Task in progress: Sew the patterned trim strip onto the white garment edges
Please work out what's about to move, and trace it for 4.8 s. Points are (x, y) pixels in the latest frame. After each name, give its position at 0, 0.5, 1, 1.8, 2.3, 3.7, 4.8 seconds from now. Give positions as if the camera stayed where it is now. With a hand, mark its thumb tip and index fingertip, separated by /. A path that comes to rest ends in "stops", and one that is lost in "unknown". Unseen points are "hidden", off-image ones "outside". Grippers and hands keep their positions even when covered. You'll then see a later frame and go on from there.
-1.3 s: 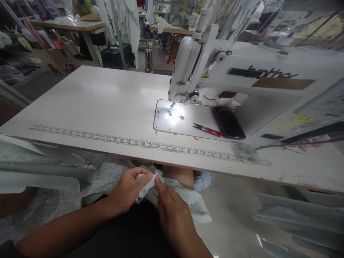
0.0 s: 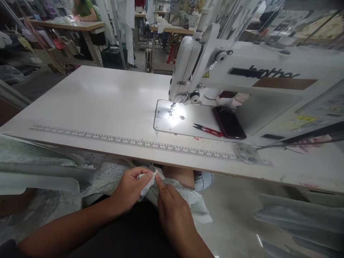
white garment with patterned trim: (149, 188) (150, 188) (150, 189) (152, 190) (150, 195) (148, 188) (148, 188)
left hand: (153, 172)/(153, 179) (154, 172)/(152, 179) (154, 174)/(154, 184) (143, 180)/(142, 186) (151, 187)/(148, 192) (150, 175)/(149, 179) (150, 176)/(150, 181)
right hand: (164, 194)/(155, 173) (164, 193)/(156, 173) (163, 191)/(156, 178) (232, 197)/(220, 202) (157, 188)/(156, 170) (162, 196)/(154, 175) (162, 194)/(152, 174)

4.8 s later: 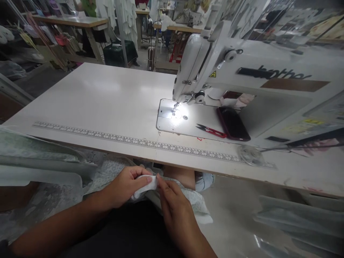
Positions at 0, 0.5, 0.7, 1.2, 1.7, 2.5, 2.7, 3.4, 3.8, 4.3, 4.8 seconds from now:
dark-handled seam awl: hidden (172, 190) hidden hidden hidden hidden hidden hidden (170, 181) (174, 181) (173, 182)
left hand: (153, 177)/(152, 181) (154, 189)/(153, 185) (148, 182)/(149, 186) (147, 183)/(147, 188) (147, 181)/(146, 186) (145, 179)/(137, 189) (148, 183)/(142, 192) (146, 182)/(146, 189) (149, 187)/(141, 196) (151, 183)/(142, 193) (153, 182)/(148, 187)
right hand: (164, 195)/(155, 174) (163, 186)/(163, 166) (166, 191)/(162, 174) (165, 201)/(154, 182) (164, 200)/(152, 183) (164, 200)/(156, 191) (161, 191)/(158, 183) (163, 188)/(158, 189) (158, 185)/(157, 183) (158, 183)/(160, 175) (159, 185)/(159, 174)

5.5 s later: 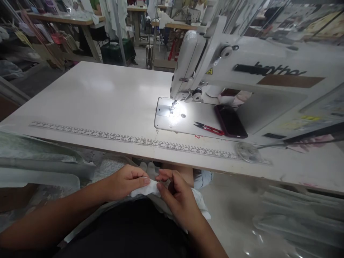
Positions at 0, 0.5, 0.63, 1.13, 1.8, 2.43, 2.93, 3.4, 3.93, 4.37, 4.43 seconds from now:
dark-handled seam awl: (173, 182) (166, 182) (172, 180) (173, 179) (175, 179) (176, 183) (182, 184) (188, 184) hidden hidden hidden
left hand: (151, 179)/(144, 189) (154, 183)/(143, 191) (153, 183)/(145, 192) (156, 184)/(146, 193) (156, 185)/(148, 194) (154, 183)/(152, 189) (153, 181)/(149, 188) (153, 180)/(150, 187) (155, 182)/(152, 188) (150, 177)/(147, 184) (151, 179)/(148, 185)
right hand: (160, 184)/(158, 171) (159, 184)/(155, 175) (159, 182)/(160, 172) (159, 184)/(162, 174) (159, 185)/(166, 179) (166, 182)/(163, 179) (170, 183)/(167, 189) (176, 183)/(175, 181) (167, 185)/(164, 191) (176, 186)/(174, 193) (176, 184)/(174, 189)

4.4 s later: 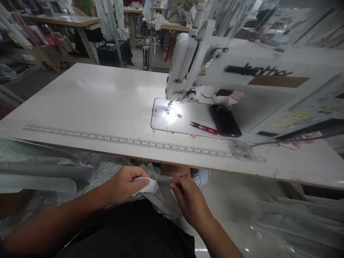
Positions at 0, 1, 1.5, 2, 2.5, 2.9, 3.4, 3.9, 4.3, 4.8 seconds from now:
left hand: (148, 179)/(145, 186) (153, 191)/(149, 196) (151, 183)/(147, 190) (150, 183)/(149, 188) (153, 185)/(151, 192) (152, 183)/(151, 190) (153, 189)/(153, 195) (151, 179)/(149, 185) (151, 179)/(149, 186) (146, 179)/(144, 186)
right hand: (173, 183)/(172, 189) (167, 203)/(161, 211) (159, 187)/(153, 176) (164, 185)/(159, 190) (165, 189)/(160, 196) (161, 190)/(160, 184) (164, 195)/(158, 202) (161, 186)/(159, 182) (155, 184)/(157, 189) (168, 200)/(164, 206)

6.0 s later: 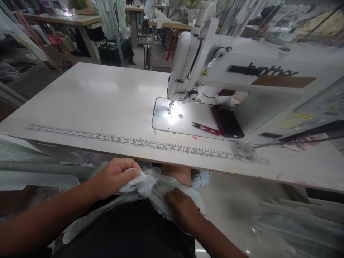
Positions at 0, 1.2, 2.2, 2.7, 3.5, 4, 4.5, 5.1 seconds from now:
white garment with patterned trim: (148, 188) (155, 186) (157, 194) (157, 191) (158, 190) (155, 188) (152, 190) (151, 190)
red thread snips: (207, 129) (207, 129) (207, 129) (207, 129) (207, 129) (214, 109) (166, 189) (162, 185)
left hand: (145, 172)/(143, 179) (150, 180)/(150, 182) (152, 191)/(148, 191) (146, 183)/(142, 188) (147, 184)/(143, 187) (145, 178)/(144, 182) (154, 180)/(154, 184) (155, 182)/(156, 187)
right hand: (170, 194)/(167, 201) (166, 182)/(160, 183) (182, 163)/(180, 159) (205, 119)/(204, 109) (201, 128)/(194, 123) (215, 113)/(211, 110) (165, 192)/(160, 185) (162, 188)/(156, 184)

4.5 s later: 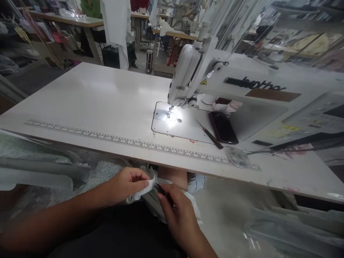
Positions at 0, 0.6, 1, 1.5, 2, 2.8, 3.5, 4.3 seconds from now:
red thread snips: (163, 191) (159, 188) (165, 183) (162, 206) (163, 196) (167, 193) (167, 198) (164, 194)
left hand: (151, 183)/(151, 186) (152, 185)/(152, 190) (150, 191)/(150, 189) (142, 184)/(143, 191) (151, 189)/(145, 196) (150, 187)/(143, 194) (149, 189)/(145, 194) (149, 187)/(142, 193)
right hand: (161, 195)/(157, 188) (158, 191)/(153, 187) (156, 189)/(156, 172) (164, 202)/(156, 198) (153, 194)/(152, 189) (156, 190)/(157, 188) (157, 194)/(157, 194) (156, 191)/(157, 189)

